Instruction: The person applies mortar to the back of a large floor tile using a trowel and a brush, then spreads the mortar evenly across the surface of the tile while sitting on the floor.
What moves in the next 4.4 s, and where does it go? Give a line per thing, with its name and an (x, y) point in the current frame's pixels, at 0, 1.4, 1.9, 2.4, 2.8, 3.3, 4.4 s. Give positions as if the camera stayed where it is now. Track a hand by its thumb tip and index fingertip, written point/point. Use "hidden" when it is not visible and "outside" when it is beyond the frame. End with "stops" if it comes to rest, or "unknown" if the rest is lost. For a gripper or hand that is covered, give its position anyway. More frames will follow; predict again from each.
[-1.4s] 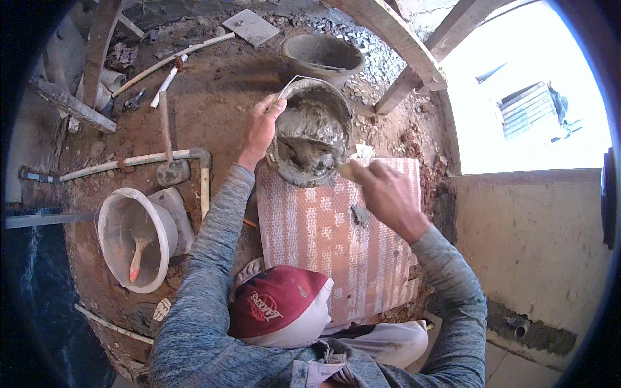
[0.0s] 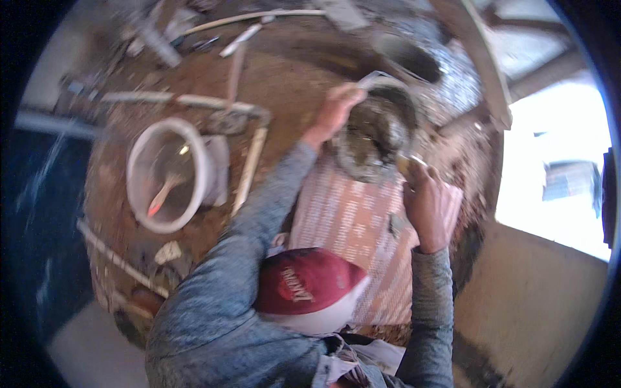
dark mortar bucket: (375, 128) (353, 108) stops
wooden-handled trowel: (398, 161) (353, 137) stops
orange-tipped paintbrush: (165, 191) (229, 177) (339, 179) (379, 172) (455, 201) (334, 183) (262, 187)
white plastic bucket: (171, 176) (171, 176) (171, 176) (171, 176) (171, 176) (162, 162) (215, 179)
left hand: (361, 91)/(366, 93) (209, 208)/(211, 187) (355, 205)/(352, 190) (305, 154)/(298, 144) (228, 129)/(221, 123) (130, 159)/(124, 166) (171, 184)/(167, 163)
right hand: (408, 185)/(411, 162) (397, 247)/(406, 227) (345, 197)/(352, 186) (388, 179)/(393, 176) (453, 206)/(456, 204) (340, 194)/(341, 189) (282, 201)/(283, 190)

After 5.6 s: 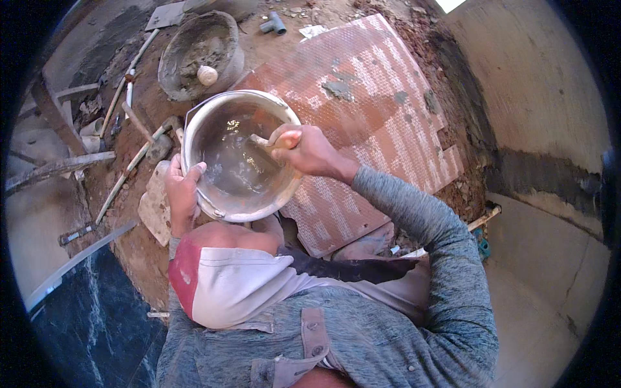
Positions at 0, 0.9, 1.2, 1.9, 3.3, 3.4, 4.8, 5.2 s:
orange-tipped paintbrush: (271, 145) (430, 138) (396, 180) (442, 176) (372, 212) (380, 206) (441, 160) (347, 111)
white plastic bucket: (242, 155) (289, 136) (297, 129) (315, 119) (306, 114) (303, 114) (313, 110) (322, 108)
left hand: (201, 165)/(196, 156) (229, 134)/(226, 123) (235, 126)/(233, 116) (249, 109)/(248, 98) (249, 102)/(245, 93) (247, 103)/(244, 93) (257, 100)/(254, 91) (278, 101)/(277, 88)
right hand: (280, 155)/(277, 146) (436, 147)/(437, 140) (403, 192)/(404, 183) (441, 192)/(441, 185) (385, 217)/(382, 211) (393, 211)/(391, 205) (445, 167)/(447, 159) (358, 117)/(359, 110)

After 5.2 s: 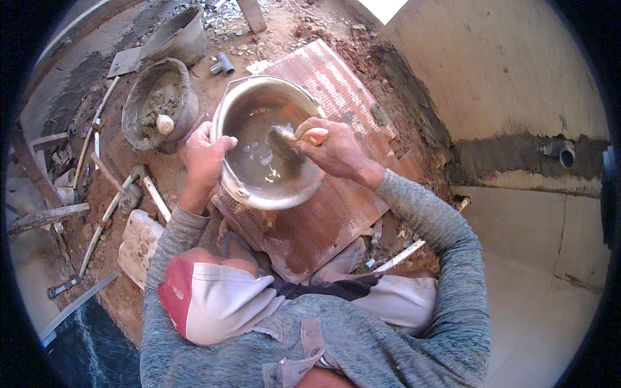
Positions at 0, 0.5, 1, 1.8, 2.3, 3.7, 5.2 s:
orange-tipped paintbrush: (294, 141) (360, 79) (303, 115) (316, 47) (234, 101) (403, 117) (239, 220)
white plastic bucket: (269, 143) (258, 142) (238, 148) (160, 186) (107, 222) (128, 245) (135, 250)
left hand: (231, 141)/(229, 129) (222, 142)/(218, 135) (196, 151)/(191, 141) (106, 221)/(101, 197) (85, 269)/(88, 254) (130, 291)/(121, 280) (136, 285)/(133, 278)
right hand: (304, 144)/(305, 138) (368, 77)/(370, 74) (310, 118)/(309, 113) (308, 35)/(316, 36) (234, 88)/(241, 89) (406, 115)/(408, 114) (253, 241)/(244, 236)

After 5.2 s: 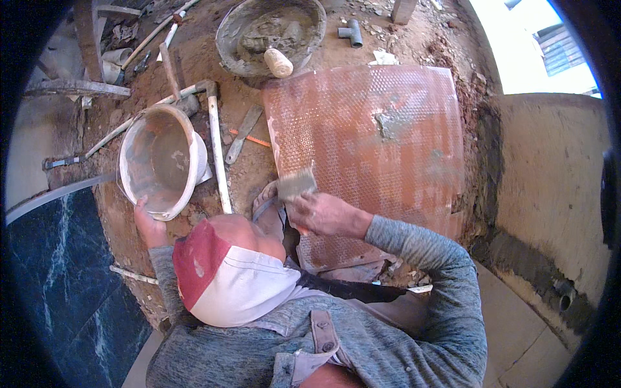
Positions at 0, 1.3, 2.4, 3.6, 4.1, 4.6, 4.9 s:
orange-tipped paintbrush: (298, 194) (297, 90) (343, 132) (319, 195) (309, 197) (311, 269) (310, 257)
white plastic bucket: (162, 162) (161, 163) (197, 151) (197, 155) (160, 160) (155, 176) (155, 175)
left hand: (146, 198)/(146, 188) (147, 203)/(147, 192) (159, 179)/(154, 163) (160, 182)/(155, 168) (134, 197)/(132, 186) (134, 207)/(132, 199) (132, 205)/(131, 199)
right hand: (301, 222)/(295, 212) (313, 81)/(315, 83) (361, 140)/(361, 133) (333, 191)/(334, 186) (323, 222)/(320, 214) (326, 279)/(323, 272) (331, 262)/(331, 256)

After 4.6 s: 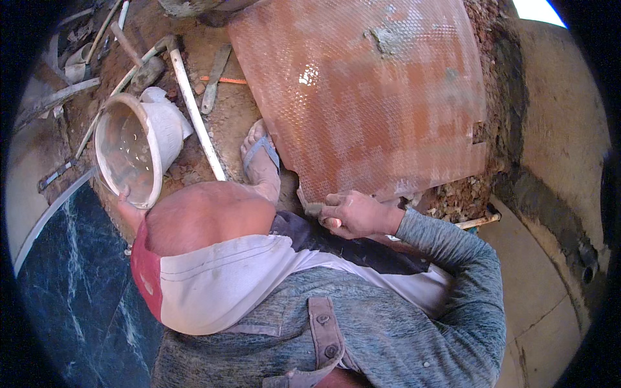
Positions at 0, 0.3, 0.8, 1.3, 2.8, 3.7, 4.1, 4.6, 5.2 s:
dark mortar bucket: (199, 7) (199, 7) (199, 7) (199, 7) (199, 7) (199, 7) (199, 7) outside outside
orange-tipped paintbrush: (320, 212) (318, 199) (318, 203) (398, 156) (122, 173) hidden hidden hidden hidden
white plastic bucket: (136, 149) (136, 148) (137, 147) (138, 148) (115, 184) (133, 205) (132, 199) (122, 204) (122, 204)
left hand: (121, 188)/(119, 180) (119, 187)/(118, 180) (115, 184)/(117, 180) (112, 181)/(116, 178) (71, 210)/(78, 207) (98, 231)/(102, 234) (93, 215)/(91, 221) (165, 1)/outside outside
right hand: (332, 227)/(328, 220) (336, 207)/(335, 200) (333, 211)/(334, 204) (415, 167)/(418, 161) outside outside unknown

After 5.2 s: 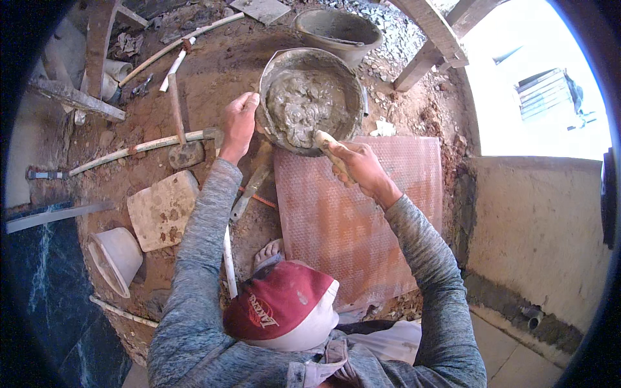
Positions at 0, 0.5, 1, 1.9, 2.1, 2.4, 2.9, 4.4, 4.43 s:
dark mortar bucket: (310, 102) (296, 100) stops
wooden-handled trowel: (318, 137) (361, 158) (382, 198) (397, 199) (402, 198) (388, 205) (365, 204) (340, 200) (342, 203)
left hand: (256, 96)/(260, 97) (235, 98)/(247, 99) (227, 104)/(236, 108) (259, 159)/(260, 166) (262, 162)/(262, 169) (267, 169)/(266, 173) (268, 171)/(270, 176) (261, 173)/(264, 177) (261, 173)/(264, 177)
right hand: (333, 146)/(329, 157) (393, 192)/(385, 184) (396, 227)/(404, 211) (407, 228)/(417, 217) (405, 234)/(414, 225) (396, 226)/(405, 221) (370, 224)/(363, 229) (355, 222)/(360, 223) (358, 226)/(364, 223)

